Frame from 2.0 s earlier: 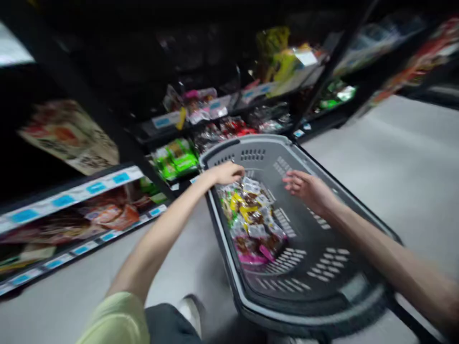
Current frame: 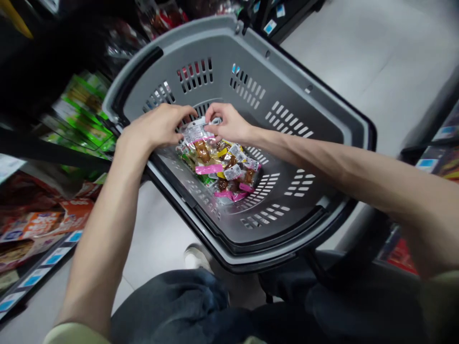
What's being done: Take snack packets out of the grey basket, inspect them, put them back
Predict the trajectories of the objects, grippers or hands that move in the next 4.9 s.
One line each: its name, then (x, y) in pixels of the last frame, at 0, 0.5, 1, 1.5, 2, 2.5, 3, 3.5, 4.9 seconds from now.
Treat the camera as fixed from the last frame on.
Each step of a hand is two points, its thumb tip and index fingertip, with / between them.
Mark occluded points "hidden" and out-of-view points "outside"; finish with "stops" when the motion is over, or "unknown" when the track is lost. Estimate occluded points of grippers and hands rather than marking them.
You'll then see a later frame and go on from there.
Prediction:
pink and white snack packet: (202, 148) (210, 127) (203, 110) (200, 122) (200, 122) (194, 121) (201, 99) (197, 109) (198, 113)
left hand: (183, 135)/(197, 119) (202, 124)/(207, 122) (194, 119)/(193, 117) (197, 117)/(188, 130) (201, 127)/(194, 74) (193, 112)/(181, 97) (195, 114)/(183, 101) (198, 132)/(199, 101) (200, 135)/(200, 101)
right hand: (201, 130)/(202, 122) (206, 122)/(207, 118) (201, 131)/(187, 113) (194, 117)/(190, 115) (198, 143)/(194, 134) (206, 140)/(198, 123) (209, 96)/(207, 86) (204, 119)/(194, 95) (201, 120)/(192, 100)

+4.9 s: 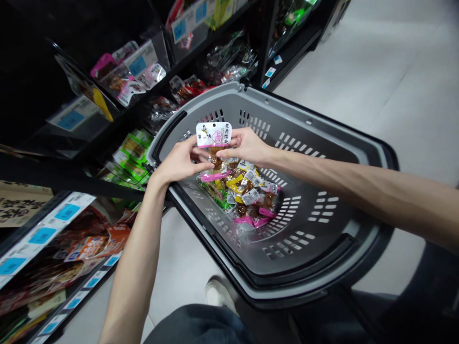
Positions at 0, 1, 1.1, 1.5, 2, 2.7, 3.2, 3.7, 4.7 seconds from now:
pink and white snack packet: (214, 152) (214, 153) (214, 153) (215, 152) (215, 152) (217, 152) (210, 146) (207, 149) (200, 143)
left hand: (217, 169)/(216, 143) (216, 168)/(214, 141) (216, 168)/(214, 141) (215, 168)/(214, 140) (216, 168)/(215, 141) (212, 154)/(205, 131) (217, 163)/(209, 141) (210, 158)/(209, 127) (205, 147)/(191, 118)
right hand: (217, 158)/(210, 143) (216, 156)/(210, 140) (216, 155)/(210, 139) (216, 156)/(209, 141) (215, 158)/(209, 143) (214, 157)/(211, 143) (215, 155)/(213, 144) (216, 154)/(210, 143) (216, 144)/(220, 138)

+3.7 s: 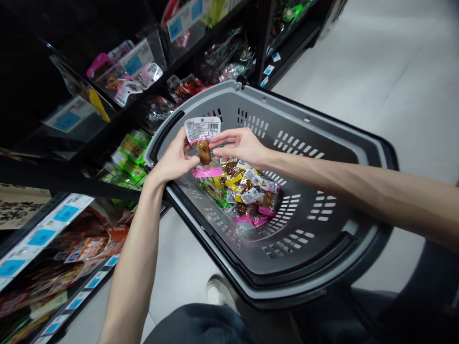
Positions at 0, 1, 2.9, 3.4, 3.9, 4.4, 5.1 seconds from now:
pink and white snack packet: (204, 148) (198, 143) (115, 70) stops
yellow and white snack packet: hidden hidden hidden hidden (244, 216) (217, 165) (203, 146)
left hand: (208, 158)/(206, 126) (202, 147)/(188, 117) (213, 165)/(212, 158) (214, 170)/(212, 164) (215, 174)/(212, 168) (215, 155)/(211, 151) (203, 146)/(205, 139)
right hand: (213, 153)/(208, 142) (213, 144)/(217, 137) (253, 183)/(246, 172) (244, 199)/(233, 185) (246, 224)/(243, 218) (218, 164)/(219, 162) (210, 149)/(209, 147)

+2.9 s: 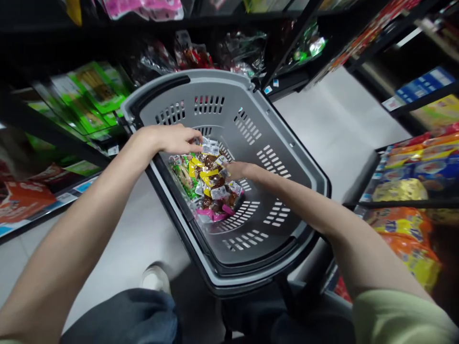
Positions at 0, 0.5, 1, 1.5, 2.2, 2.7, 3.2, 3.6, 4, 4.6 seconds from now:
yellow and white snack packet: hidden hidden (208, 210) (205, 153) (204, 127) (208, 143) (209, 132) stops
left hand: (203, 151)/(201, 144) (200, 157)/(198, 150) (201, 161)/(197, 154) (210, 142)/(205, 136) (204, 127)/(206, 121) (208, 138)/(205, 133) (208, 129)/(201, 116) (210, 129)/(205, 120) (206, 144)/(208, 128) (203, 144)/(209, 131)
right hand: (226, 182)/(222, 170) (213, 194)/(206, 178) (208, 217)/(207, 212) (207, 152)/(208, 150) (212, 134)/(210, 131) (211, 147)/(209, 136) (208, 142)/(211, 133) (206, 141)/(207, 129) (208, 140)/(207, 131) (209, 139)/(211, 133)

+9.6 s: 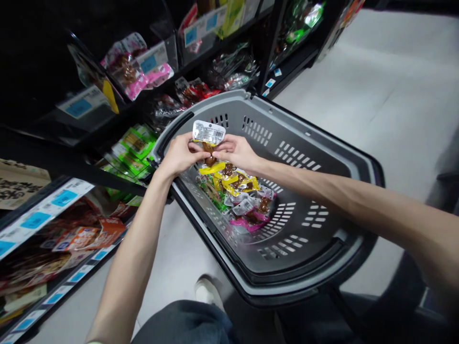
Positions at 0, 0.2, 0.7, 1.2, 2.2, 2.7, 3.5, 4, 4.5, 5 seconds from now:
yellow and white snack packet: (210, 149) (210, 149) (211, 151) (211, 154) (211, 155) (212, 155) (219, 148) (214, 149) (210, 149) (211, 153)
left hand: (210, 156)/(208, 142) (210, 157)/(207, 147) (210, 158)/(208, 152) (210, 162)/(206, 159) (209, 163)/(206, 158) (209, 163)/(207, 156) (211, 157)/(205, 144) (214, 155)/(212, 139) (211, 152)/(210, 145) (214, 152)/(210, 142)
right hand: (211, 156)/(212, 144) (211, 157)/(211, 145) (211, 163)/(208, 143) (210, 166)/(207, 144) (210, 166)/(208, 146) (210, 166)/(207, 146) (211, 159)/(217, 146) (214, 156)/(217, 138) (211, 150)/(220, 138) (212, 155)/(211, 140)

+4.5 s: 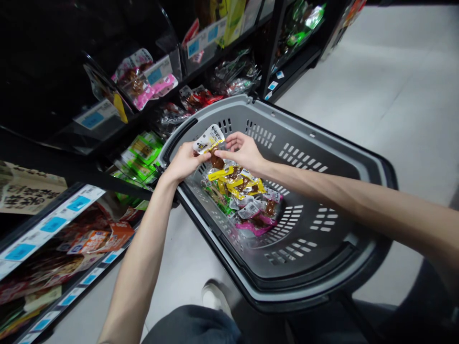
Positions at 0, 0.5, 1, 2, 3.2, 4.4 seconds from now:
yellow and white snack packet: (214, 154) (215, 157) (215, 157) (215, 161) stops
left hand: (215, 156)/(214, 150) (218, 156)/(214, 147) (218, 164)/(215, 150) (220, 170)/(216, 158) (221, 170)/(216, 160) (221, 173)/(213, 163)
right hand: (215, 154)/(224, 143) (216, 160)/(215, 145) (216, 152)/(213, 146) (215, 162)/(213, 150) (214, 163)/(213, 154) (215, 157)/(215, 155)

